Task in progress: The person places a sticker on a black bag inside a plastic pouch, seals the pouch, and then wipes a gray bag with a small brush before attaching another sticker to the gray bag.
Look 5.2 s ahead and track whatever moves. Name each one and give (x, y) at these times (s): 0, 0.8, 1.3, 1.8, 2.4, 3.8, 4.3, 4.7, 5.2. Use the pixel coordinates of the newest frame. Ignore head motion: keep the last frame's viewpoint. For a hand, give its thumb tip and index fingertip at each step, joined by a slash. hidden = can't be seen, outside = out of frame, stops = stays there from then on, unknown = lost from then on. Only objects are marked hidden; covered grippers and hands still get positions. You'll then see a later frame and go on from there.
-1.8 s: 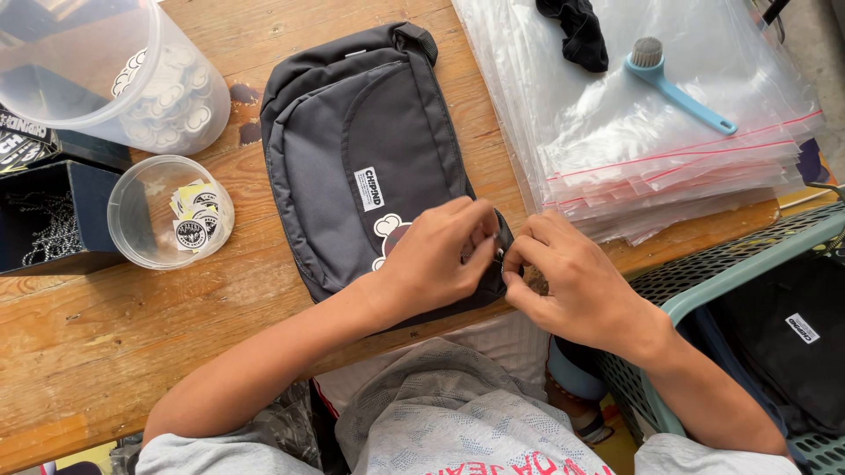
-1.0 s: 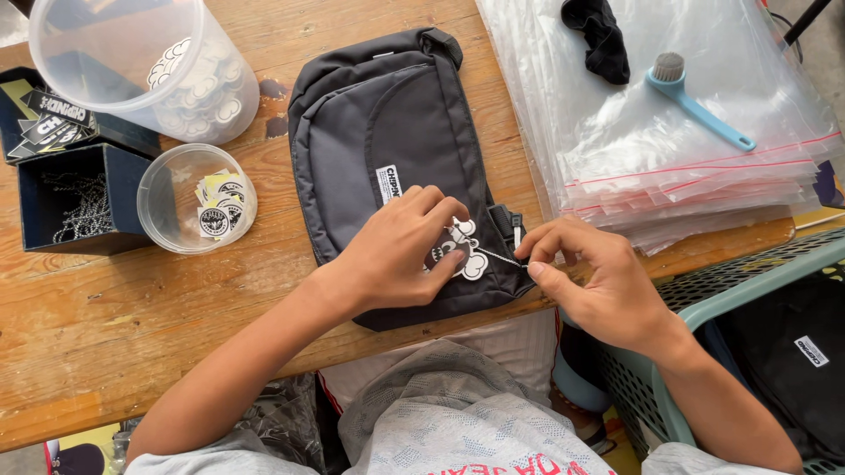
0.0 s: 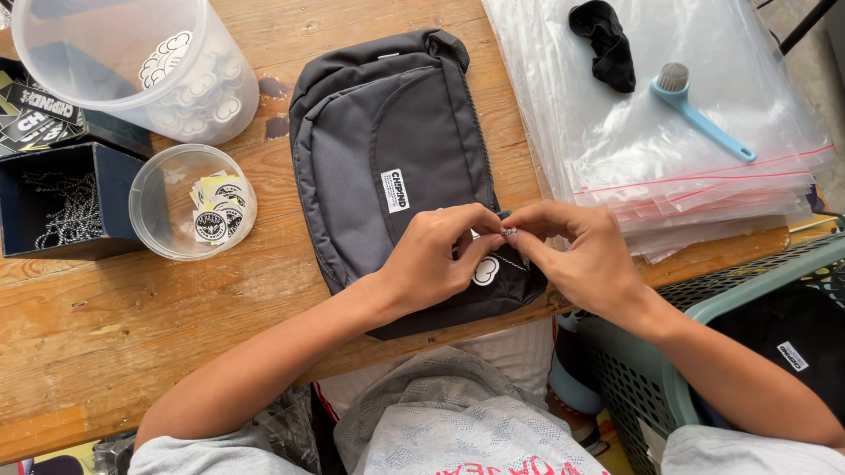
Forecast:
skull hang tag with ball chain: (473, 257) (478, 260) (473, 264) (478, 266) (475, 268) (487, 269) (491, 269) (492, 271) (485, 275)
left hand: (498, 237)/(505, 234) (499, 238)/(505, 240) (503, 245)/(503, 248) (497, 246)/(499, 244) (505, 240)/(516, 246) (510, 242)/(514, 244) (506, 245)/(511, 247) (509, 238)/(511, 242) (509, 243)/(513, 250)
right hand: (513, 232)/(504, 220) (511, 247)/(506, 240) (520, 236)/(514, 248) (520, 242)/(518, 247) (520, 241)/(520, 246) (527, 243)/(523, 257) (526, 235)/(523, 255) (521, 240)/(518, 234) (526, 237)/(521, 247)

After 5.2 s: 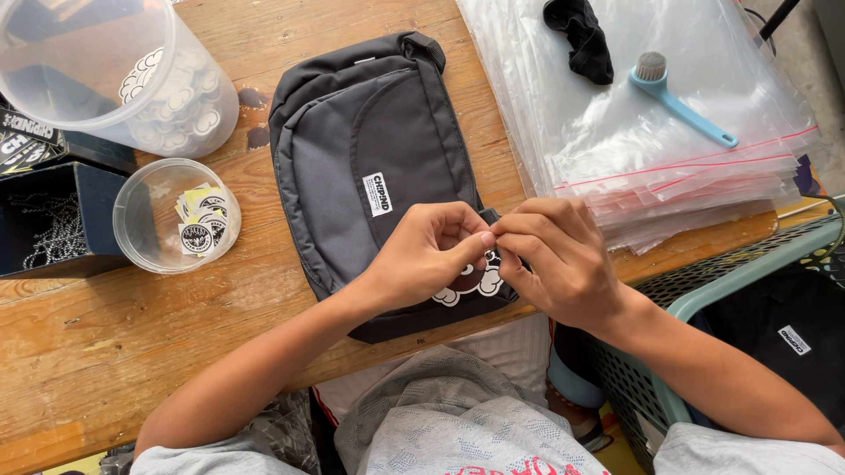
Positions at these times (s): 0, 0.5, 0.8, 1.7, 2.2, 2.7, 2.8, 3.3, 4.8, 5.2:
dark gray sling bag: (387, 183) (387, 184) (386, 185) (387, 185) (386, 186) (385, 184) (385, 183) (387, 184) (385, 192) (430, 180)
skull hang tag with ball chain: (467, 276) (478, 270) (474, 275) (477, 275) (482, 272) (482, 272) (478, 275) (468, 277) (401, 269) (356, 261)
left hand: (490, 242)/(495, 249) (487, 240)/(494, 242) (494, 237)/(498, 242) (494, 238)/(496, 245) (491, 231)/(494, 236) (492, 225)/(496, 229) (491, 225)/(494, 227) (478, 239)/(483, 237) (434, 373)/(430, 322) (305, 305)/(305, 309)
right hand: (505, 236)/(501, 246) (508, 235)/(507, 243) (512, 235)/(505, 242) (503, 242)/(504, 241) (517, 227)/(515, 229) (512, 228)/(511, 228) (511, 229)/(508, 232) (513, 235)/(505, 240) (369, 84)/(364, 30) (536, 61)/(555, 69)

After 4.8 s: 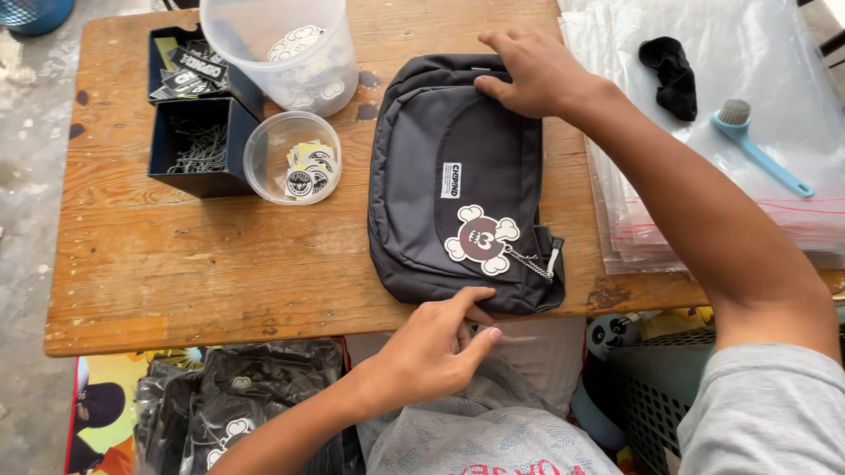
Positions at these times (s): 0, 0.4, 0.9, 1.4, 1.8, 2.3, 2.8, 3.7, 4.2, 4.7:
dark gray sling bag: (462, 185) (524, 168) outside outside (762, 468) (762, 468) (762, 468) hidden hidden hidden
skull hang tag with ball chain: (482, 240) (448, 222) (799, 319) (741, 417) (723, 400) (723, 400) (723, 400) hidden hidden hidden
small light blue brush: (758, 152) (758, 152) (758, 152) (758, 152) (758, 152) (751, 155) (792, 147) (758, 143) stops
black cloth: (671, 77) (671, 77) (671, 77) (671, 77) (671, 77) (671, 77) (671, 77) (671, 77) (428, 200) (435, 214)
clear plastic zip pouch: (706, 119) (706, 119) (706, 119) (706, 119) (706, 119) (706, 119) (678, 132) (487, 154) stops
left hand: (496, 337)/(496, 294) (407, 242)/(403, 248) outside (739, 393)/(739, 390) (748, 253)/(765, 251) (656, 202)/(672, 199) (588, 186)/(595, 182) (424, 236)/(427, 217) (399, 166)/(404, 123) (407, 249)/(409, 147)
right hand: (478, 84)/(483, 39) (641, 82)/(655, 93) outside outside outside (751, 176)/(764, 158) (792, 171)/(809, 181) (483, 148)/(489, 107) (416, 208)/(403, 203) (435, 234)/(416, 211)

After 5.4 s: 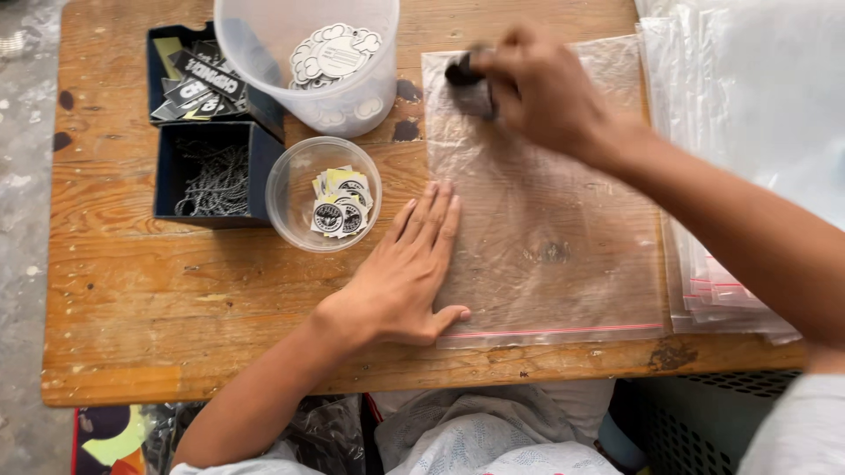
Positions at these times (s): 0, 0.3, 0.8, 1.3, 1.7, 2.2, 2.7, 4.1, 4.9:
black cloth: (469, 77) (460, 270) (518, 71) (539, 86) (472, 250) (605, 94) (612, 163) (444, 286) (485, 63)
clear plastic zip pouch: (541, 191) (531, 199) (533, 200) (529, 202) (524, 197) (525, 200) (521, 200) (538, 193) (544, 192)
left hand: (469, 315)/(461, 200) (463, 319)/(456, 200) (470, 321)/(466, 208) (471, 337)/(465, 218) (477, 338)/(464, 216) (475, 344)/(466, 220) (474, 347)/(466, 222) (428, 311)/(460, 205) (454, 311)/(477, 239)
right hand: (486, 84)/(468, 72) (485, 277)/(471, 265) (532, 90)/(521, 77) (556, 124)/(544, 116) (506, 277)/(496, 261) (619, 147)/(613, 136) (637, 219)/(618, 199) (471, 325)/(443, 315) (509, 62)/(494, 61)

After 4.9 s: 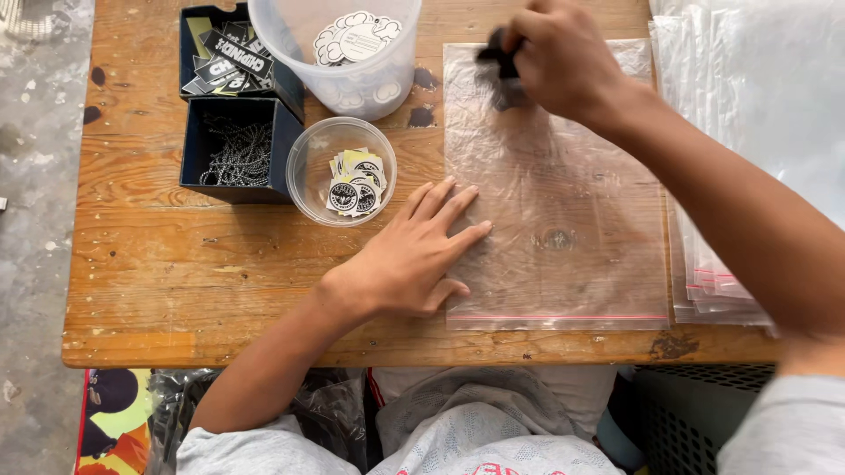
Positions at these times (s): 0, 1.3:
black cloth: (500, 59) (698, 239)
left hand: (463, 294)/(488, 225) (457, 74)/(434, 54)
right hand: (525, 55)/(511, 54) (681, 190)/(682, 224)

